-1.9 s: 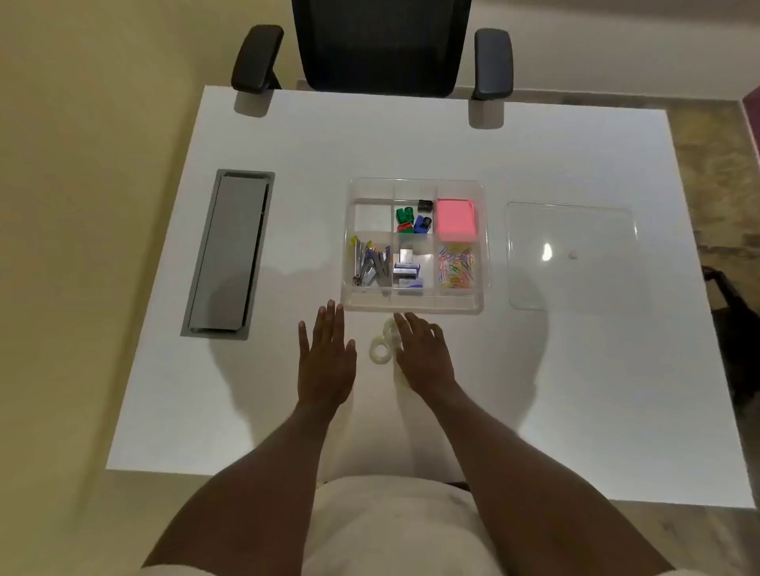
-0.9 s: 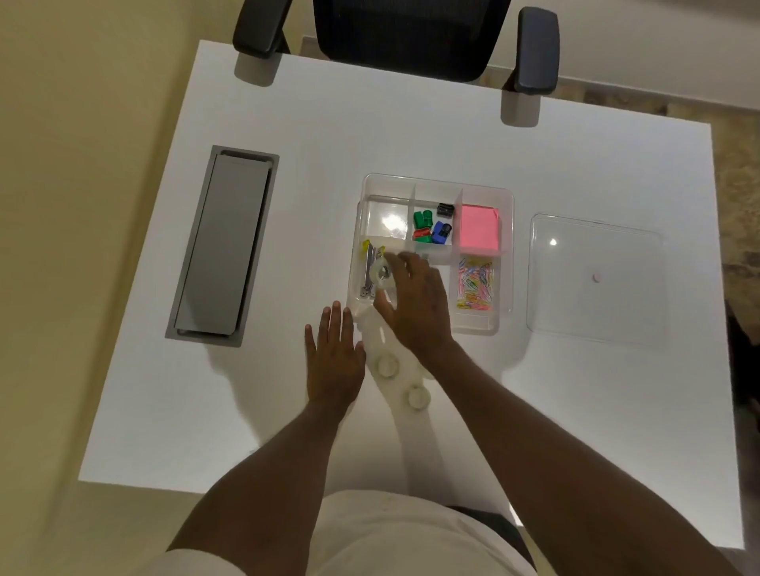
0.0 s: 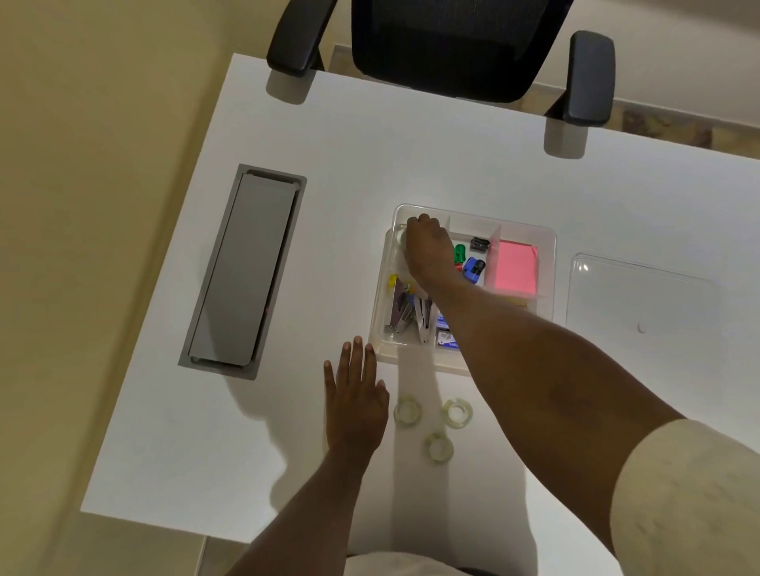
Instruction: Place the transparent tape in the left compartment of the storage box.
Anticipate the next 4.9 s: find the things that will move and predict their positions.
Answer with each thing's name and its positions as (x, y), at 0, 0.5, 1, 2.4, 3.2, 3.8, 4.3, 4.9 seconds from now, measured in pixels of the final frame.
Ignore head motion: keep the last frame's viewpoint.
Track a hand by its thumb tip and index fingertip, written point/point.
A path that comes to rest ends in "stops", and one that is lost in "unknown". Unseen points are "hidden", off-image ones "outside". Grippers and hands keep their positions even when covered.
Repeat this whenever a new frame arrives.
transparent tape roll: (456, 412) (456, 412) (453, 416) (425, 243) stops
transparent tape roll: (438, 448) (438, 448) (438, 448) (438, 448) (438, 448) (438, 448) (435, 450) (433, 322)
left hand: (380, 383)/(365, 348) (379, 381)/(366, 346) (383, 392)/(365, 348) (388, 393)/(366, 347) (389, 392)/(366, 347) (385, 387)/(361, 341) (387, 396)/(366, 350) (391, 395)/(366, 351)
right hand: (424, 243)/(415, 234) (427, 293)/(428, 284) (448, 424)/(457, 406) (427, 260)/(428, 232) (443, 265)/(433, 251) (437, 377)/(446, 368) (425, 462)/(439, 435) (421, 332)/(436, 304)

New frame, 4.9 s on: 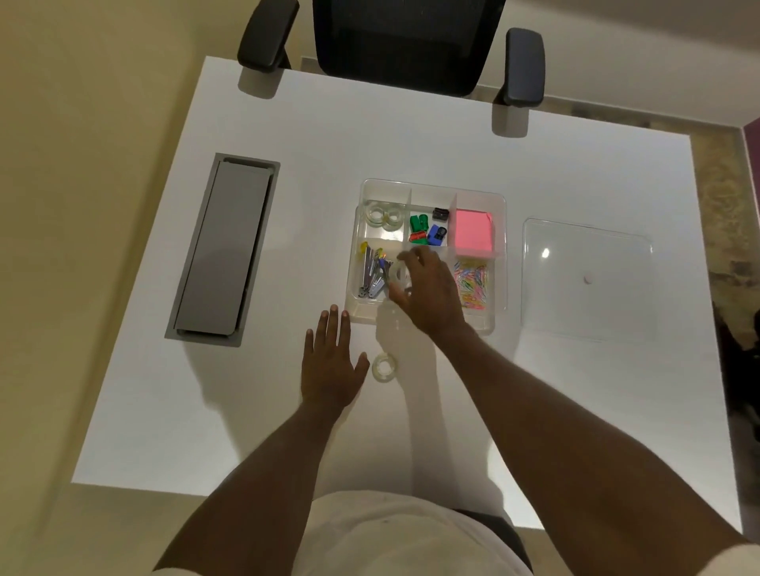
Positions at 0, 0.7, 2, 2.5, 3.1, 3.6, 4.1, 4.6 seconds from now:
transparent tape roll: (400, 276) (373, 223) stops
transparent tape roll: (384, 367) (384, 367) (384, 367) (384, 367) (386, 332) (401, 234) (389, 219) (391, 220)
right hand: (389, 285)/(401, 259) (367, 226)/(382, 206) (388, 351)/(393, 339) (377, 384)/(389, 347) (377, 347)/(388, 312) (396, 251)/(405, 221) (397, 228)/(398, 209) (407, 225)/(402, 213)

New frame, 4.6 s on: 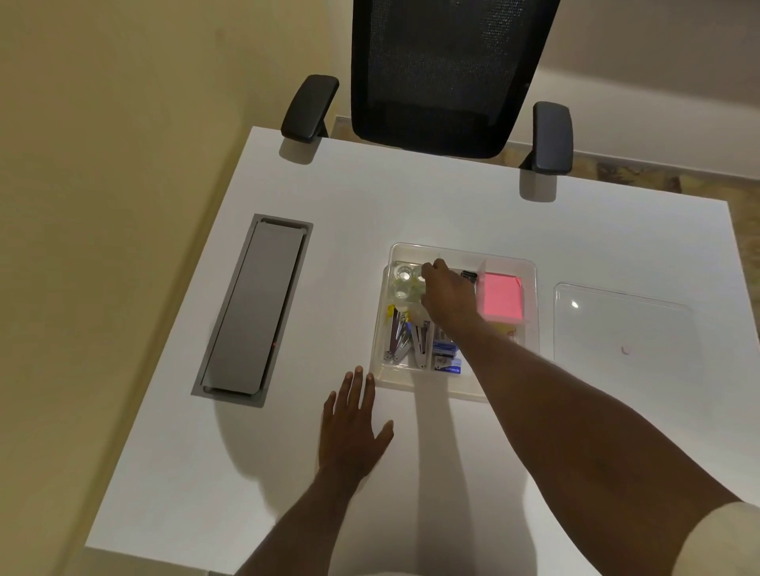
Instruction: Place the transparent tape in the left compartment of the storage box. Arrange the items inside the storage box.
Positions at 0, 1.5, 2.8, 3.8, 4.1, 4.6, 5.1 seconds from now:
left hand: (393, 418)/(368, 373) (418, 292)/(404, 279) (422, 292)/(415, 266) (414, 295)/(399, 301) (413, 294)/(403, 298) (418, 293)/(408, 298) (413, 294)/(408, 285)
right hand: (436, 291)/(431, 278) (427, 280)/(427, 281) (422, 300)/(426, 286) (424, 298)/(424, 298) (423, 299)/(422, 291) (418, 302)/(419, 291) (427, 307)/(433, 283)

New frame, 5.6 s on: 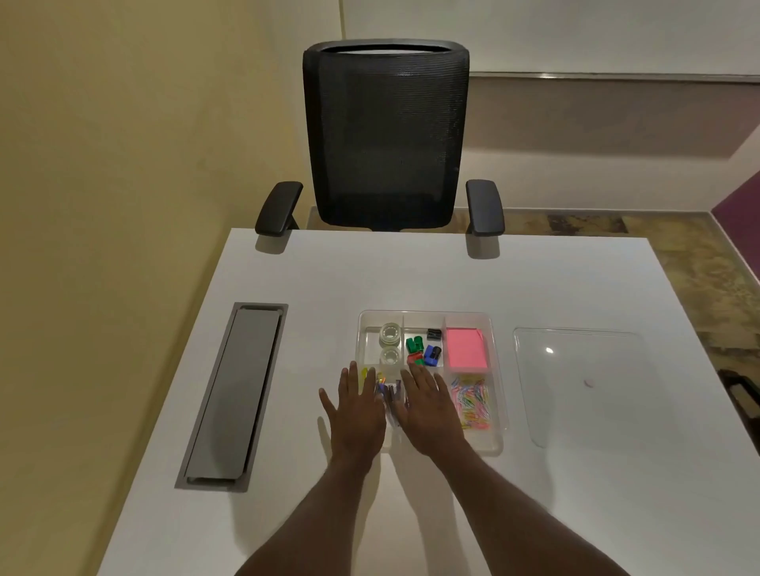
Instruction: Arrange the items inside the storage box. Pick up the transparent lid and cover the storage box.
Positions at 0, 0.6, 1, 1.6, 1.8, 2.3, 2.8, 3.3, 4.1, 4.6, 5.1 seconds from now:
transparent plastic lid: (589, 382) (589, 382) (589, 382) (589, 382) (589, 382) (588, 384) (594, 390) (593, 370) (476, 338) (441, 353) (436, 374)
left hand: (387, 396)/(370, 365) (404, 455)/(397, 424) (472, 484)/(458, 458) (566, 441)/(552, 425) (563, 416)/(549, 400) (548, 385)/(515, 374) (539, 378)/(522, 365) (512, 371)/(509, 354) (376, 335)/(377, 333) (334, 344)/(350, 348) (354, 377)/(351, 373)
right hand: (395, 400)/(402, 370) (459, 470)/(461, 453) (550, 495)/(540, 470) (656, 449)/(648, 433) (661, 422)/(660, 408) (656, 389)/(674, 387) (681, 389)/(678, 389) (697, 383)/(689, 388) (590, 353)/(578, 351) (558, 356)/(544, 352) (521, 365)/(528, 362)

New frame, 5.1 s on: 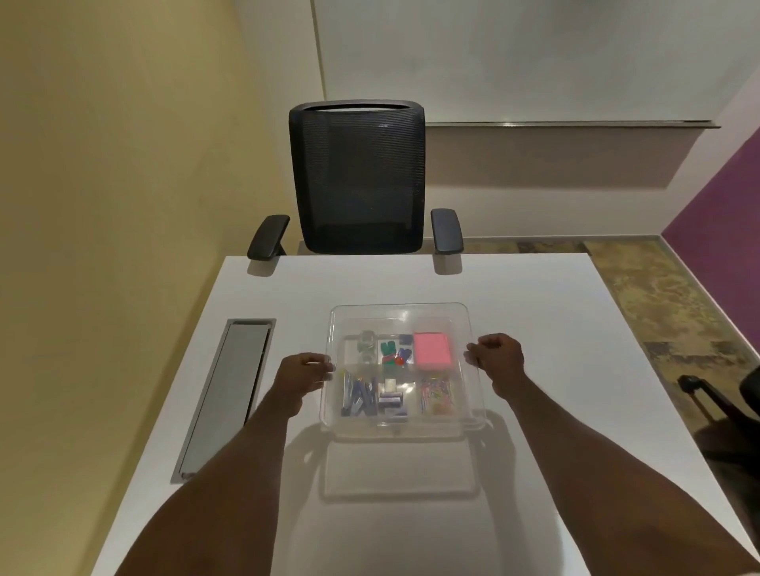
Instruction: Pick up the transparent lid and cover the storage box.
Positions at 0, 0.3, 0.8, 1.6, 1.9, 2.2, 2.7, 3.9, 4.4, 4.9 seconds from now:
transparent plastic lid: (401, 363) (399, 370) (396, 366) (397, 370) (397, 369) (398, 370) (398, 373) (399, 379) stops
left hand: (330, 366)/(329, 365) (336, 367)/(334, 367) (336, 364)/(335, 366) (337, 370)/(335, 372) (349, 339)/(336, 324) (354, 337)/(344, 320) (359, 346)/(345, 324) (366, 384)/(353, 362) (363, 394)/(349, 369) (392, 424)/(382, 392)
right hand: (469, 350)/(476, 348) (465, 358)/(467, 359) (457, 352)/(458, 352) (457, 355)/(462, 355) (435, 340)/(446, 322) (434, 336)/(443, 318) (436, 344)/(445, 322) (444, 390)/(454, 368) (443, 392)/(452, 369) (408, 430)/(419, 393)

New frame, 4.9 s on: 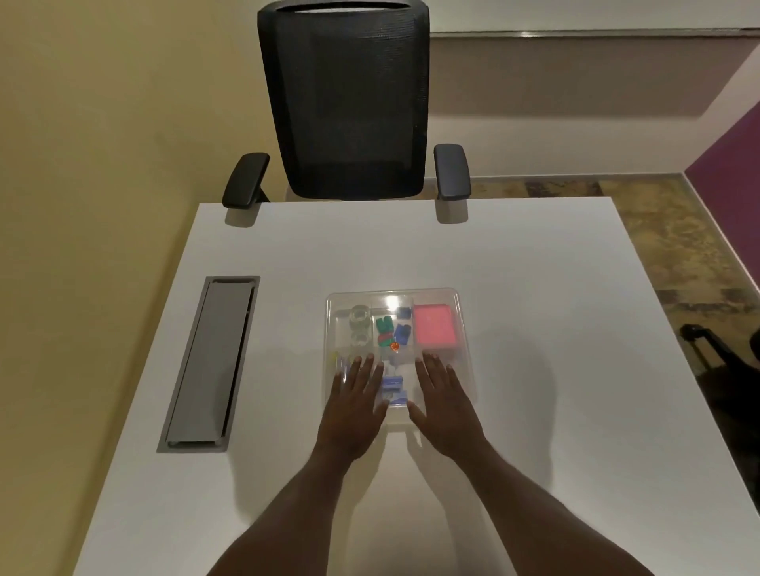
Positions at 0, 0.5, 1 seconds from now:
transparent plastic lid: (395, 347) (396, 349) (395, 329)
clear compartment storage box: (395, 353) (396, 356) (395, 335)
right hand: (405, 401)/(418, 362) (409, 409)/(409, 372) (408, 386)/(408, 351)

